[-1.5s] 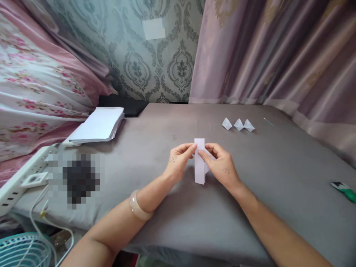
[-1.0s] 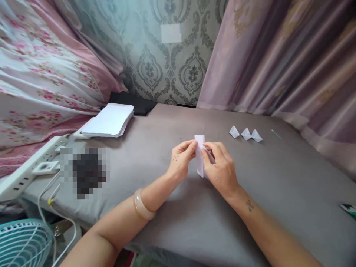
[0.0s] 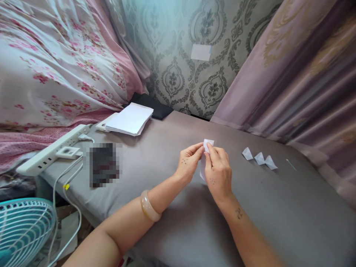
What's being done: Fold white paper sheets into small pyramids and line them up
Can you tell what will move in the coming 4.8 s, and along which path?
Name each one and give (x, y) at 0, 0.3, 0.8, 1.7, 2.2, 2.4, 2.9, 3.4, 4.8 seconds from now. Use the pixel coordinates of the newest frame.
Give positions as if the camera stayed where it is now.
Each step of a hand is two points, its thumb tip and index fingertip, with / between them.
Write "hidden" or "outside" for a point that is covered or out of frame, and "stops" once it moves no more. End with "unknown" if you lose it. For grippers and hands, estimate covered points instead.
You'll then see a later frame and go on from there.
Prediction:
white folded paper sheet: (204, 159) (204, 160) (204, 164) (204, 168) (207, 170) (207, 170) (208, 173) (199, 166) (203, 167)
left hand: (206, 148)/(208, 144) (207, 148)/(208, 144) (208, 150)/(210, 146) (211, 153)/(213, 149) (213, 154)/(214, 151) (212, 154)/(215, 150) (213, 152)/(215, 154) (205, 145)/(207, 149) (206, 148)/(204, 150)
right hand: (208, 154)/(205, 142) (208, 154)/(205, 143) (210, 152)/(207, 144) (212, 152)/(207, 148) (213, 152)/(208, 151) (212, 152)/(208, 151) (213, 154)/(208, 156) (204, 155)/(201, 161) (202, 153)/(203, 146)

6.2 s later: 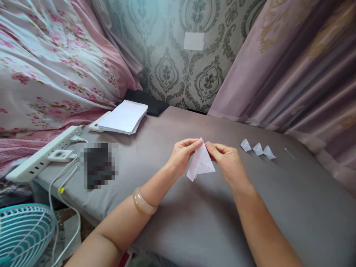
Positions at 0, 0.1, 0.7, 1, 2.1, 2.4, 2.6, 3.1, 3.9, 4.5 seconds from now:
white folded paper sheet: (201, 160) (199, 160) (201, 167) (201, 167) (224, 145) (223, 147) (222, 147) (205, 152) (201, 151) (202, 157)
left hand: (204, 141)/(202, 143) (204, 142)/(201, 144) (203, 145)/(199, 151) (198, 147)/(196, 149) (210, 156)/(208, 156) (211, 157)/(208, 159) (211, 158)/(208, 155) (204, 142)/(202, 141) (202, 141)/(201, 136) (206, 144)/(206, 140)
right hand: (207, 142)/(202, 145) (203, 144)/(200, 147) (198, 150)/(200, 155) (201, 149)/(199, 153) (223, 143)/(221, 140) (224, 141)/(222, 144) (221, 142)/(219, 145) (204, 149)/(206, 153) (205, 149)/(202, 137) (208, 144)/(205, 140)

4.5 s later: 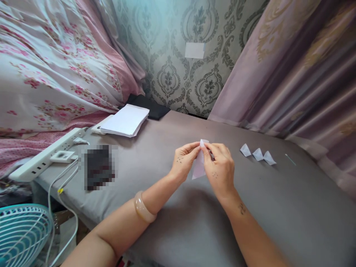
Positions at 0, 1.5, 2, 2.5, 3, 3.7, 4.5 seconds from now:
white folded paper sheet: (200, 160) (203, 167) (198, 164) (197, 163) (200, 165) (195, 165) (193, 164)
left hand: (204, 148)/(204, 143) (208, 151)/(209, 148) (202, 146)/(202, 147) (199, 143)/(199, 146) stops
right hand: (205, 148)/(203, 144) (209, 150)/(204, 150) (201, 151)/(197, 157) (201, 151)/(198, 149) (203, 147)/(200, 146) (200, 150)/(198, 144) (204, 159)/(197, 143)

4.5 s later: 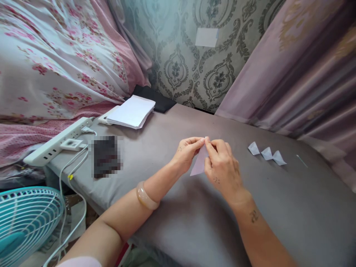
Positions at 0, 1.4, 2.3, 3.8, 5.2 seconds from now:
white folded paper sheet: (200, 159) (212, 179) (226, 175) (218, 167) (217, 172)
left hand: (208, 140)/(207, 142) (219, 157)/(214, 158) (228, 171)/(225, 169) (217, 167)/(221, 161) (213, 165)/(211, 166)
right hand: (212, 155)/(206, 138) (212, 160)/(212, 163) (231, 163)/(229, 164) (227, 172)/(226, 157) (223, 169)/(219, 168)

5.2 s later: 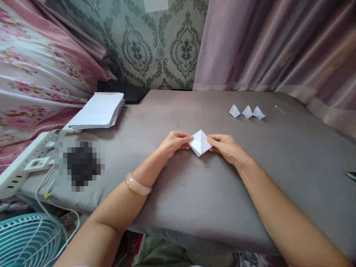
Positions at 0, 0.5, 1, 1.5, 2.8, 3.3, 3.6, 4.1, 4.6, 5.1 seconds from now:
left hand: (195, 138)/(194, 140) (190, 142)/(191, 143) (186, 141)/(193, 141) (190, 144)/(195, 147) (200, 148)/(205, 148) (194, 146)/(197, 145) (187, 146)/(192, 148) (175, 149)/(188, 148) (193, 151)/(193, 148) (191, 146)/(192, 148)
right hand: (206, 138)/(202, 138) (205, 142)/(204, 141) (204, 143)/(195, 140) (198, 147)/(196, 139) (207, 143)/(203, 142) (206, 147)/(196, 143) (206, 150)/(195, 148) (199, 146)/(198, 149) (197, 147)/(193, 144) (202, 153)/(195, 147)

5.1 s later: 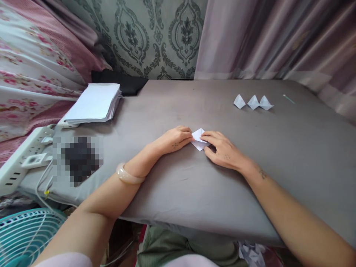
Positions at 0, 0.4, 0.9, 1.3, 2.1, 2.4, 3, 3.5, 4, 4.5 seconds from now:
white folded paper sheet: (200, 139) (200, 139) (201, 139) (201, 139) (202, 141) (202, 141) (202, 134) (197, 135) (195, 146) (205, 126)
left hand: (194, 140)/(194, 142) (191, 137)/(191, 140) (191, 135)/(189, 138) (190, 135)/(188, 138) (191, 137)/(191, 138) (193, 136)/(191, 139) (198, 125)/(199, 129) (195, 122)/(193, 130) (203, 133)/(198, 137) (202, 132)/(198, 131)
right hand: (206, 146)/(198, 141) (207, 139)/(203, 141) (210, 136)/(212, 142) (209, 136)/(214, 141) (210, 138)/(209, 137) (211, 138)/(210, 138) (211, 132)/(212, 129) (203, 137)/(205, 141) (202, 139)/(200, 138) (209, 131)/(211, 129)

